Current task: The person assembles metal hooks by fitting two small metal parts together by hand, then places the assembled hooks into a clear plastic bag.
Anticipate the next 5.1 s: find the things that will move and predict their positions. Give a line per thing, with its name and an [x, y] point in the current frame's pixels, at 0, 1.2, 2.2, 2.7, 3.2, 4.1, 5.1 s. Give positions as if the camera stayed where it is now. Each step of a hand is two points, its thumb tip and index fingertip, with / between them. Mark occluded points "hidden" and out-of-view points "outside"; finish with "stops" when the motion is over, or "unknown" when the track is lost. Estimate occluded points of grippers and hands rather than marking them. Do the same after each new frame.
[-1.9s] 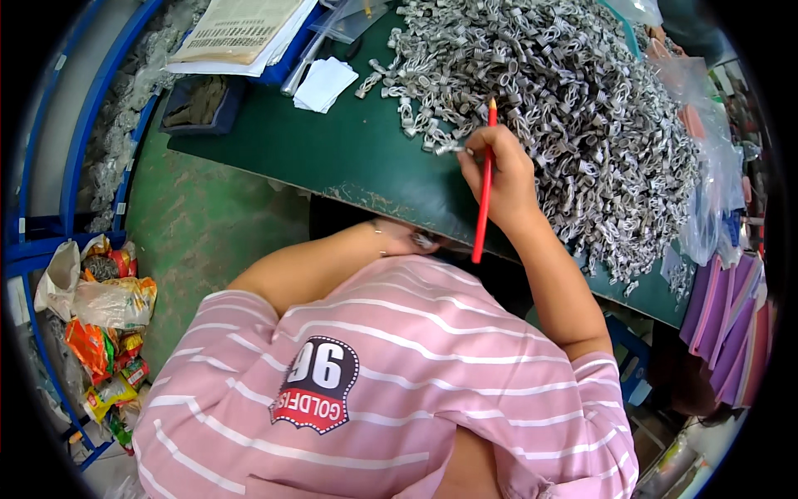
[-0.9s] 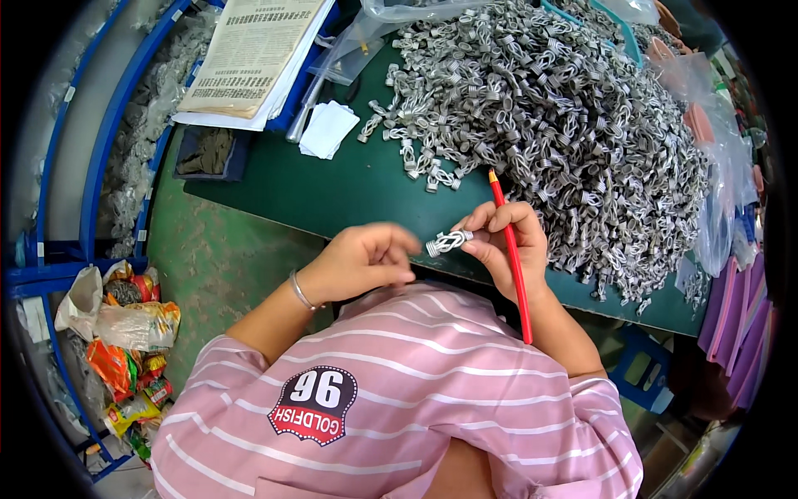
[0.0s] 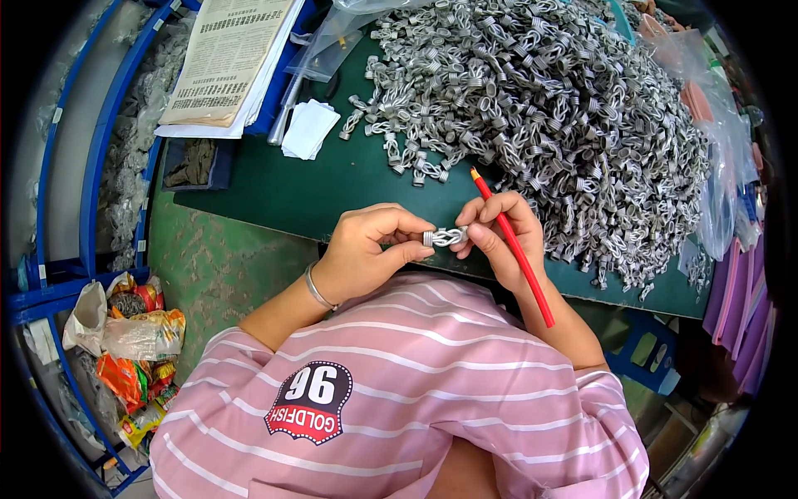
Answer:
red pencil: [514, 247] [507, 241] [505, 226] [495, 242] [469, 241] [487, 226] [486, 232]
silver knot-shaped metal part: [445, 237] [351, 187] [290, 183] stops
silver knot-shaped metal part: hidden hidden [432, 216] [438, 227] [389, 234] [383, 227] [361, 237]
left hand: [424, 249]/[429, 231] [340, 195]/[339, 177] [421, 223]/[425, 203] [427, 239]/[431, 216] [391, 199]/[418, 203] [418, 232]/[420, 214] [380, 197]/[382, 194]
right hand: [473, 228]/[483, 216] [467, 209]/[479, 206] [456, 208]/[466, 200] [450, 234]/[467, 214] [429, 224]/[440, 214] [440, 221]/[454, 205] [456, 218]/[456, 211]

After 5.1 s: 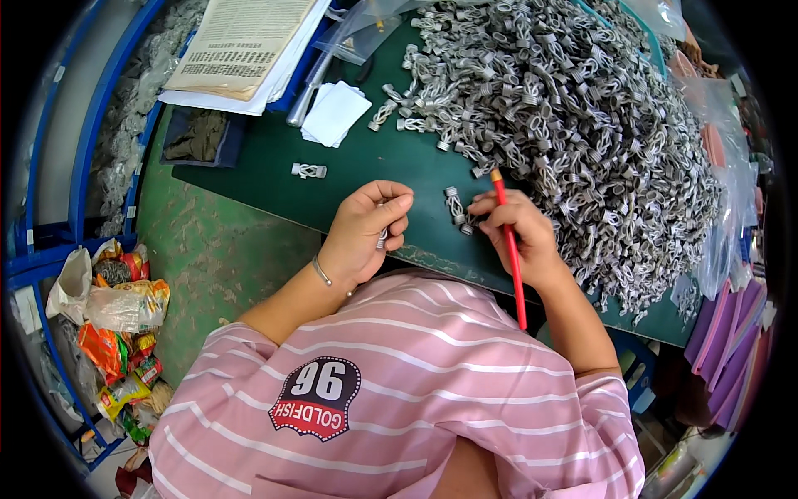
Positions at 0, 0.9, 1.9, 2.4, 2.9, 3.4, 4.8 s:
red pencil: [511, 249] [467, 235] [510, 266] [499, 234] [516, 252] [516, 250] [483, 233]
silver knot-shaped metal part: [382, 237] [400, 213] [410, 255] [416, 225] [415, 229] [407, 227] hidden
silver knot-shaped metal part: [458, 210] [445, 191] [446, 241] hidden hidden hidden hidden
silver knot-shaped metal part: hidden hidden [481, 200] [478, 216] [459, 230] [467, 223] [436, 204]
left hand: [406, 198]/[408, 194] [426, 217]/[425, 189] [436, 217]/[449, 215] [446, 229]/[447, 219] [443, 239]/[442, 220] [443, 237]/[442, 220] [421, 210]/[422, 192]
right hand: [482, 230]/[485, 224] [455, 218]/[463, 207] [472, 242]/[496, 234] [485, 216]/[495, 209] [484, 225]/[498, 219] [480, 234]/[509, 217] [455, 210]/[469, 204]

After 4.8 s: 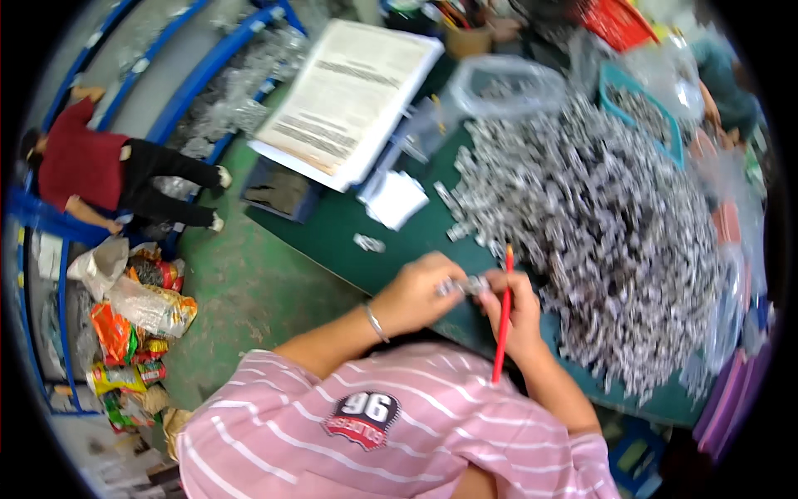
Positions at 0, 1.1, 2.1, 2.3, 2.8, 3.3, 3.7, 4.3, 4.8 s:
red pencil: [504, 314] [528, 338] [521, 340] [524, 342] [525, 347] [524, 347] [523, 350] [514, 332] [522, 335]
silver knot-shaped metal part: hidden [512, 303] [490, 322] [495, 319] [492, 327] [490, 325] [473, 312] [450, 293] [451, 294]
left hand: [456, 289]/[459, 275] [514, 340]/[515, 339] [468, 333]/[472, 313] [477, 325]/[481, 316] [480, 331]/[486, 316] [475, 323]/[482, 314] [469, 252]/[462, 236] [469, 306]/[468, 290] [472, 307]/[477, 291]
right hand: [484, 293]/[496, 289] [526, 315]/[526, 315] [501, 326]/[517, 323] [508, 328]/[523, 320] [504, 330]/[521, 320] [493, 336]/[528, 326] [504, 323]/[523, 325] [502, 304]/[511, 300] [496, 321]/[528, 309]

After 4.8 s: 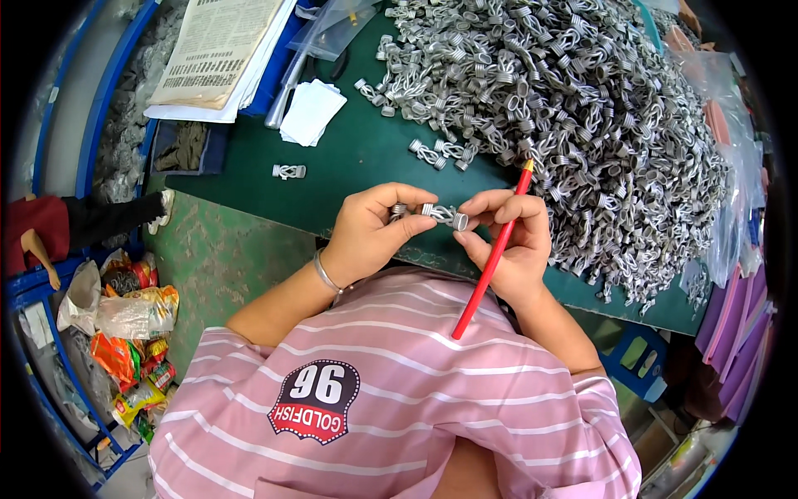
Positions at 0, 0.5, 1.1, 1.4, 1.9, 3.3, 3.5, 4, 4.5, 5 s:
red pencil: [496, 249] [510, 255] [486, 247] [493, 247] [495, 265] [698, 78] hidden [629, 243] [532, 228] [539, 232]
silver knot-shaped metal part: [398, 211] [395, 213] [392, 215] [390, 217] [406, 241] [405, 178] [409, 176] [413, 179] [419, 182] [423, 197]
silver knot-shaped metal part: [428, 153] [429, 155] [448, 206] [443, 218] [435, 220] hidden hidden hidden hidden hidden
silver knot-shaped metal part: [453, 152] [453, 152] [453, 152] [453, 152] [453, 152] [453, 152] [453, 152] [464, 163] [485, 184] [491, 196]
left hand: [427, 222]/[430, 200] [412, 153]/[413, 135] [425, 207]/[417, 195] [430, 227]/[430, 204] [430, 196]/[445, 193] [438, 179]/[431, 179] [441, 180]/[434, 179] [458, 174]/[451, 158] [460, 197]/[459, 173] [470, 218]/[476, 192]
right hand: [460, 236]/[498, 214] [487, 218]/[506, 221] [457, 217]/[476, 215] [463, 221]/[484, 215] [458, 243]/[492, 240] [661, 23]/[672, 35] unknown

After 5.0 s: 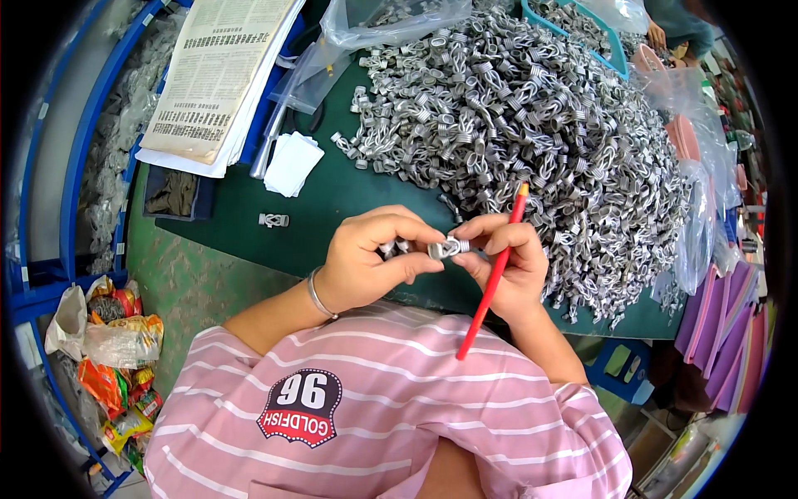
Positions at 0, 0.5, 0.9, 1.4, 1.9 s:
red pencil: [495, 272] [501, 265] [452, 258] [483, 289] [481, 302]
silver knot-shaped metal part: [391, 248] [384, 253] [371, 232] [396, 261] [394, 260]
silver knot-shaped metal part: hidden [456, 238] [450, 250] [442, 264] [445, 267]
left hand: [433, 264]/[438, 242] [392, 216]/[406, 212] [401, 236]/[401, 222] [436, 273]/[433, 252] [426, 261]/[437, 249]
right hand: [457, 260]/[487, 250] [473, 237]/[489, 244] [449, 255]/[454, 248] [457, 266]/[479, 264] [447, 282]/[486, 276]

